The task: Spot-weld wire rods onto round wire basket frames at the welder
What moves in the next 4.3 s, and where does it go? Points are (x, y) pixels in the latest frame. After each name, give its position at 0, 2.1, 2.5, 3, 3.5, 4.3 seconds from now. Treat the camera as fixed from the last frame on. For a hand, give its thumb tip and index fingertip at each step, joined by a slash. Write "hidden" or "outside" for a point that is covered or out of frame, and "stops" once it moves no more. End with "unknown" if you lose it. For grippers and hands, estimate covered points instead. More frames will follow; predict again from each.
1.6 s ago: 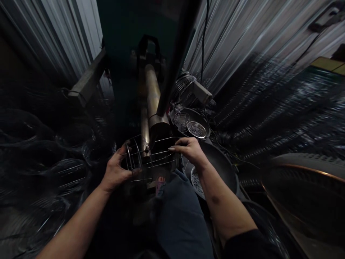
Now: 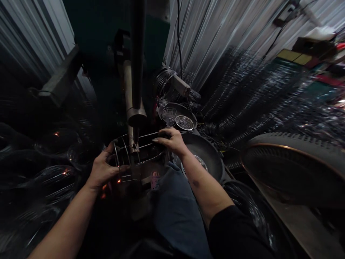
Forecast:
round wire basket frame: (125, 160) (122, 180) (128, 169) (127, 160) (125, 155) (128, 158)
long bent wire rod: (147, 141) (151, 155) (154, 148) (153, 141) (152, 137) (153, 137)
left hand: (129, 166)/(115, 142) (127, 193)/(107, 170) (133, 179)/(117, 158) (131, 171)/(116, 150) (130, 167)/(116, 145) (133, 168)/(116, 147)
right hand: (155, 139)/(159, 136) (143, 156)/(145, 157) (147, 147)/(150, 149) (145, 137)/(147, 143) (144, 133)/(148, 139) (146, 135)/(147, 141)

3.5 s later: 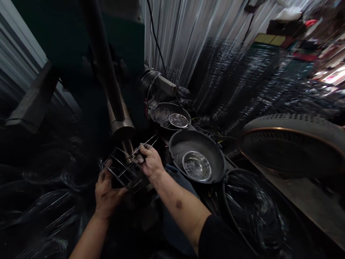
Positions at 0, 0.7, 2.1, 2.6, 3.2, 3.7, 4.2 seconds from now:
round wire basket frame: (122, 169) (125, 172) (122, 165) (121, 167) (141, 215) outside outside
long bent wire rod: (147, 144) (148, 143) (142, 135) (142, 135) (141, 183) (139, 203) (133, 166)
right hand: (138, 142)/(142, 147) (140, 144)/(143, 150) (133, 139)/(140, 142) (133, 141)/(140, 143) (107, 246)/(105, 238) (149, 195)/(140, 190) (141, 164)/(139, 164)

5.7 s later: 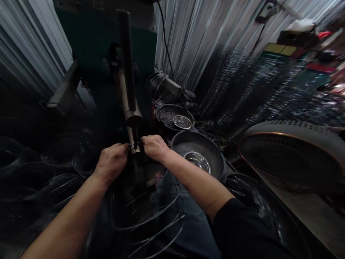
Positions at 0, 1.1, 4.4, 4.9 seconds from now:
round wire basket frame: (148, 223) (157, 219) (116, 216) (124, 200)
long bent wire rod: (136, 145) (140, 147) (142, 164) (147, 168)
right hand: (143, 144)/(141, 143) (165, 150)/(160, 140) (168, 172)/(167, 161) (191, 170)/(192, 168)

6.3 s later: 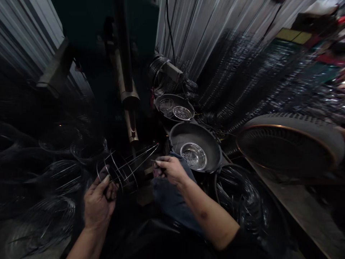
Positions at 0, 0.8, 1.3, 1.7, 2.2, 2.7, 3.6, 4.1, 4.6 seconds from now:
round wire basket frame: (115, 173) (114, 158) (112, 153) (110, 154) (104, 154) (116, 194) (96, 172) (108, 180) (108, 184)
long bent wire rod: (144, 154) (141, 139) (137, 131) (137, 131) (131, 130) (141, 195) (128, 163) (138, 157) (140, 159)
small wire piece: (155, 163) (137, 144) (133, 135) hidden hidden hidden hidden hidden hidden
left hand: (112, 176)/(108, 169) (107, 159)/(106, 158) (108, 149)/(106, 151) (106, 147)/(101, 152) (102, 143)/(99, 149) (102, 236)/(115, 202) (104, 172)/(91, 164) (106, 177)/(102, 177) (104, 183)/(101, 183)
right hand: (156, 161)/(158, 163) (138, 145)/(141, 147) (135, 135)/(139, 137) (126, 144)/(129, 143) (117, 153)/(117, 155) (131, 168)/(130, 172) (186, 162)/(188, 161) unknown

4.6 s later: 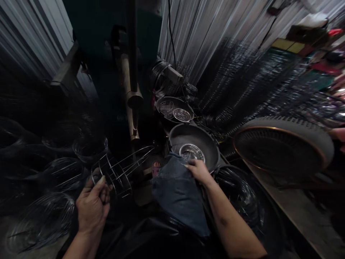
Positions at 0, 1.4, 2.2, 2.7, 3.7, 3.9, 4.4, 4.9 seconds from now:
round wire basket frame: (109, 178) (129, 187) (130, 200) (120, 180) (112, 154) (113, 154) (116, 153) (113, 156)
long bent wire rod: (140, 155) (128, 157) (141, 166) (144, 155) (142, 131) (142, 130) (141, 130) (136, 131)
small wire piece: (186, 164) (132, 174) (142, 177) (143, 163) (136, 134) (136, 132) (135, 132) hidden
left hand: (107, 176)/(103, 177) (133, 184)/(125, 177) (134, 187)/(126, 177) (134, 170)/(130, 159) (130, 142)/(129, 137) (129, 139)/(129, 138) (131, 137)/(129, 139) (128, 133)/(125, 133)
right hand: (182, 167)/(185, 169) (133, 174)/(136, 174) (142, 176)/(145, 176) (144, 163)/(145, 164) (136, 136)/(138, 138) (135, 133)/(137, 135) (136, 133)/(138, 134) unknown

